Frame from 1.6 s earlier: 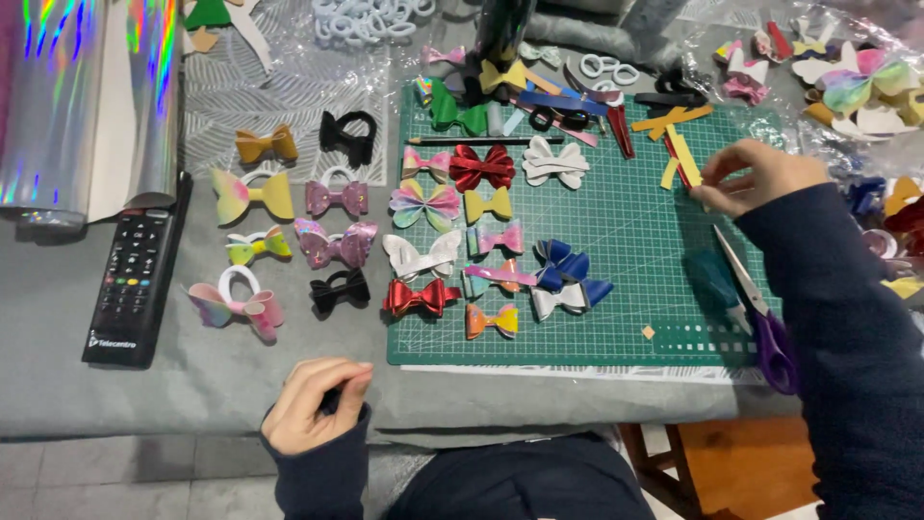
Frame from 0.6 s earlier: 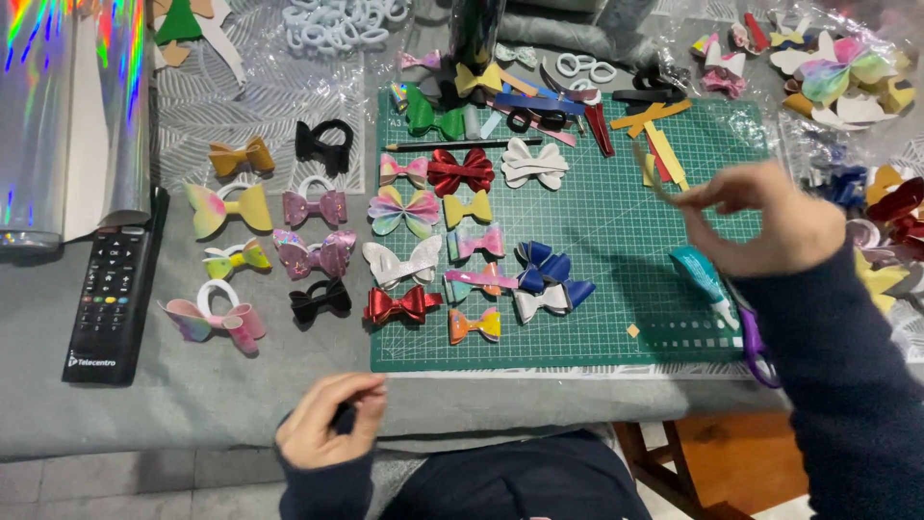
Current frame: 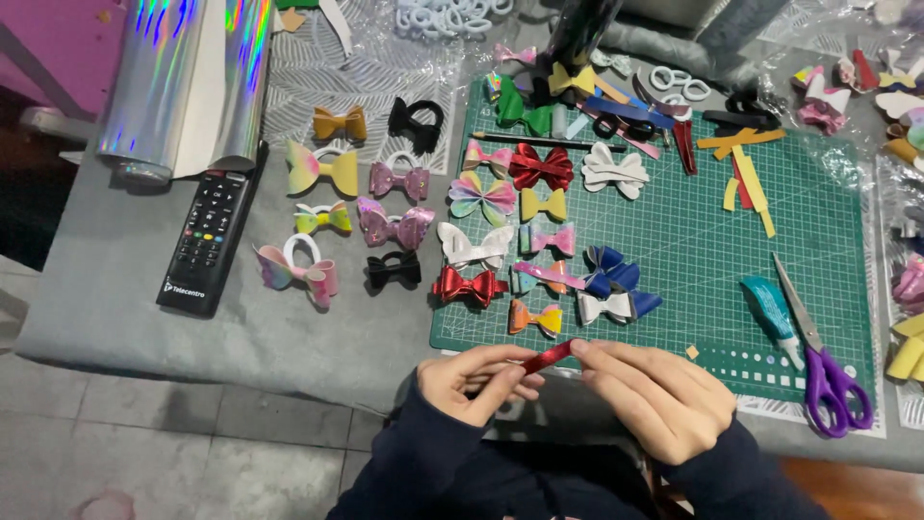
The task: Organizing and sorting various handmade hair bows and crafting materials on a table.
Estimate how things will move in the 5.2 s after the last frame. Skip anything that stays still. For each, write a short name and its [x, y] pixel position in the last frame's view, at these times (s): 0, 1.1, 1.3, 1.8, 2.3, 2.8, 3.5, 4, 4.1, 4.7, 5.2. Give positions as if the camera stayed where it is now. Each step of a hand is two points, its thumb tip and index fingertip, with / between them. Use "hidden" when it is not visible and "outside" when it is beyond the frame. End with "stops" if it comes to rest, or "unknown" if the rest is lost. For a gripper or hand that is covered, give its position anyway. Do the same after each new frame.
shiny red strip with gold backing: [549, 357] [478, 283] stops
larger navy blue bow: [631, 289] [631, 289] [631, 289] [631, 289] [652, 292] [665, 293] [643, 317] [631, 319] [633, 315] [661, 221] [615, 208]
left hand: [516, 372]/[527, 351] [448, 263]/[428, 233] [438, 272]/[381, 219] [429, 362]/[410, 357] [489, 365]/[480, 354] [496, 366]/[491, 354] [525, 373]/[517, 358] [529, 375]/[521, 360] [531, 375]/[523, 360] [510, 371]/[502, 360] [499, 374]/[493, 364]
right hand: [592, 380]/[594, 360] [514, 289]/[524, 273] [554, 293]/[569, 275] [636, 326]/[668, 283] [653, 321]/[687, 285] [683, 335]/[714, 287] [688, 313]/[644, 302] [674, 340]/[662, 302] [658, 355]/[682, 297] [681, 250]/[707, 194] [645, 240]/[638, 188]

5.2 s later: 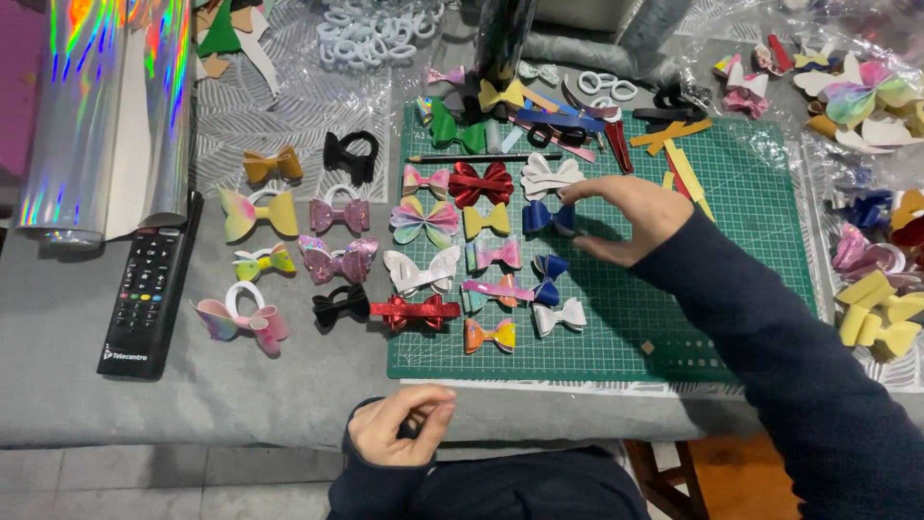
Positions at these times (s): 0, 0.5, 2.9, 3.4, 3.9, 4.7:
smaller navy blue bow: [549, 279] [559, 277] [552, 250] [543, 247] stops
right hand: [580, 247]/[565, 198] [586, 278]/[564, 252] [581, 270]/[581, 238] outside [871, 198]/[923, 169] [760, 312]/[768, 272]

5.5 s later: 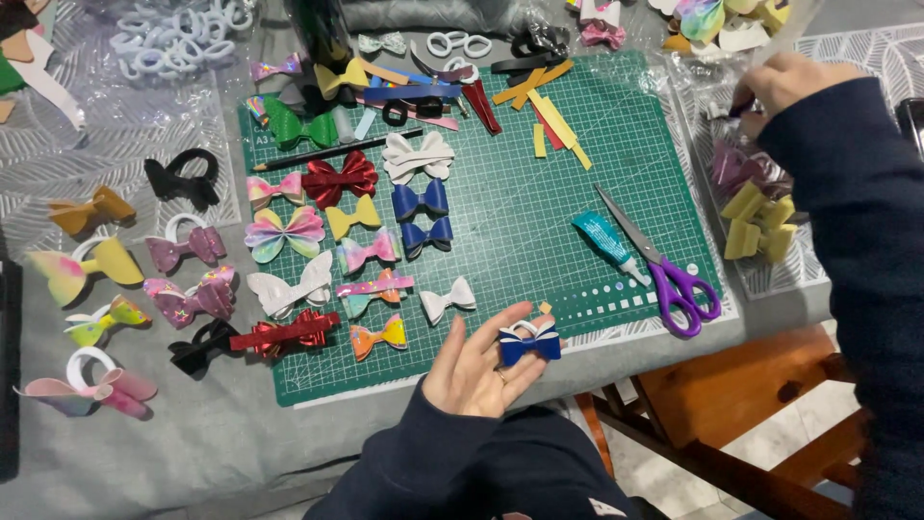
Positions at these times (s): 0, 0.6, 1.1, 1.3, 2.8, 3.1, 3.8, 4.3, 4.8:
small white bow: [448, 299] [448, 299] [448, 299] [448, 299] [448, 299] [448, 299] [448, 299] [424, 305] [432, 289]
navy bow on white hair tie: [528, 342] [512, 357] [503, 350] [504, 351] [774, 239] hidden hidden hidden hidden
navy bow on white hair tie: [742, 104] [497, 333] [511, 319] [513, 321] [799, 252] hidden hidden hidden hidden
left hand: [454, 314]/[527, 307] [456, 321]/[511, 314] [447, 316]/[502, 298] [447, 315]/[507, 299] [418, 462]/[456, 397] [282, 514]/[314, 440] [328, 494]/[298, 501] outside outside
right hand: [749, 126]/[756, 102] [519, 334]/[502, 311] [545, 341]/[538, 285] [556, 364]/[550, 303] [762, 264]/[789, 244] unknown

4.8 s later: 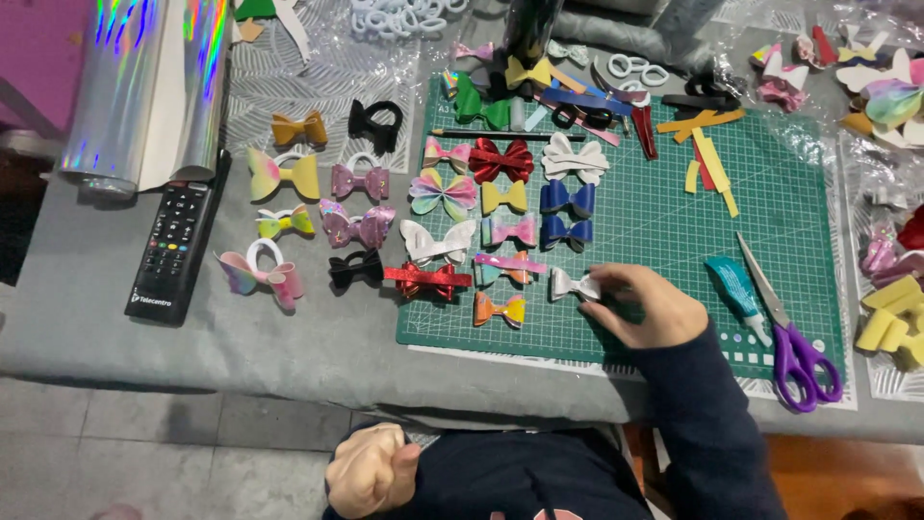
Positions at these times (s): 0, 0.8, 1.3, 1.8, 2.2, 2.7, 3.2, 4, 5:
plain white bow: [785, 72] [785, 72] [785, 72] [787, 72] [799, 59] [794, 84] [787, 112] [555, 394] [508, 401]
pink bow stacked on yellow-green bow: hidden hidden hidden [776, 71] [824, 49] [799, 92] [803, 106] [617, 356] [602, 325]
left hand: [415, 442]/[378, 485] [427, 399]/[386, 449] [410, 359]/[385, 406] [412, 353]/[387, 401] [418, 350]/[392, 400] [419, 348]/[395, 399] [430, 358]/[403, 400] [554, 401]/[563, 360] [504, 401]/[511, 382]
right hand: [586, 308]/[596, 271] [740, 261]/[763, 221] [791, 93]/[804, 48] [779, 92]/[802, 51] [805, 81]/[826, 51] [764, 104]/[774, 74] [761, 140]/[785, 92] [594, 393]/[589, 316] [618, 354]/[630, 307]

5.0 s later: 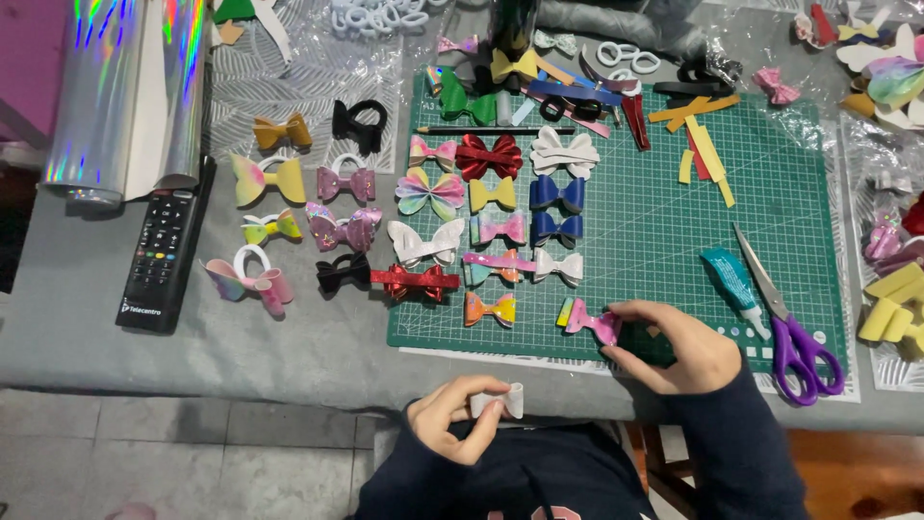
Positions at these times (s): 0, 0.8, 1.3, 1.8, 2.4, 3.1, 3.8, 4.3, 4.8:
plain white bow: [497, 403] [498, 400] [505, 376] [514, 384] [559, 313] [557, 300] stops
pink bow stacked on yellow-green bow: [592, 322] [502, 265] stops
left hand: [492, 404]/[499, 384] [495, 405]/[496, 376] [502, 384]/[501, 350] [512, 393]/[514, 358] [436, 378]/[439, 369] [431, 373]/[434, 366] stops
right hand: [607, 352]/[617, 305] [521, 285]/[524, 238] [554, 361]/[559, 315] [540, 398]/[545, 371] [577, 334]/[588, 300] [605, 351]/[618, 325] [752, 350]/[771, 303] [797, 352]/[810, 283] [735, 252]/[744, 191]

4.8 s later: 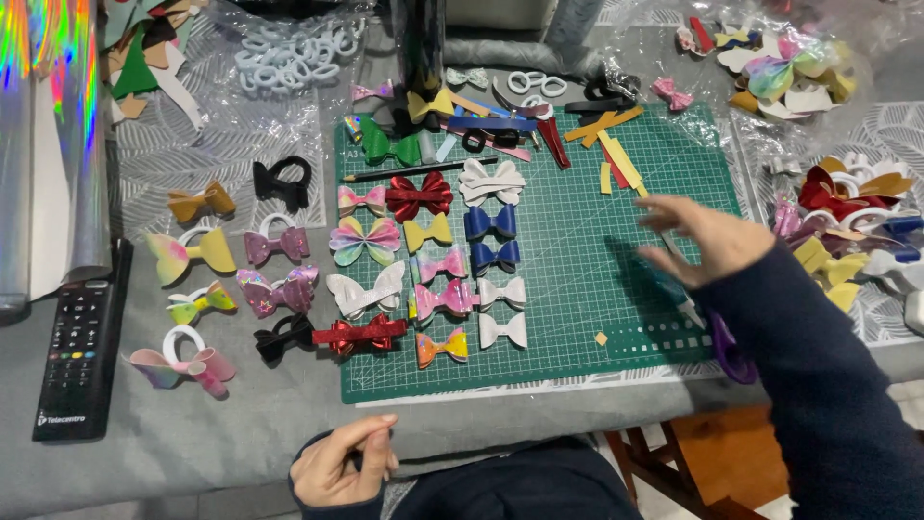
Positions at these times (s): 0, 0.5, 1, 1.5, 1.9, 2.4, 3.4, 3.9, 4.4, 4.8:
large pastel rainbow bow: [785, 66] hidden hidden hidden [630, 269] [621, 262] [500, 402] [369, 404] [356, 400] [355, 396]
bunch of yellow, white and gold bows: [793, 100] [774, 72] [757, 46] [742, 24] [594, 245] [574, 269] [574, 269] [574, 269] [574, 269] [581, 277]
left hand: [380, 423]/[382, 414] [373, 418]/[376, 409] [379, 419]/[379, 419] [389, 422]/[391, 417] [419, 435]/[421, 424] [424, 442]/[426, 429] [473, 429]/[479, 401] [327, 426]/[321, 405] [349, 431]/[305, 403] [343, 422]/[343, 413]
right hand: [651, 255]/[647, 199] [701, 51]/[727, 34] [703, 48]/[717, 39] [726, 67]/[756, 17] [605, 282]/[591, 232] [624, 305]/[608, 248] [557, 409]/[561, 353] [557, 404]/[558, 368] [630, 332]/[646, 303] [589, 329]/[623, 290]

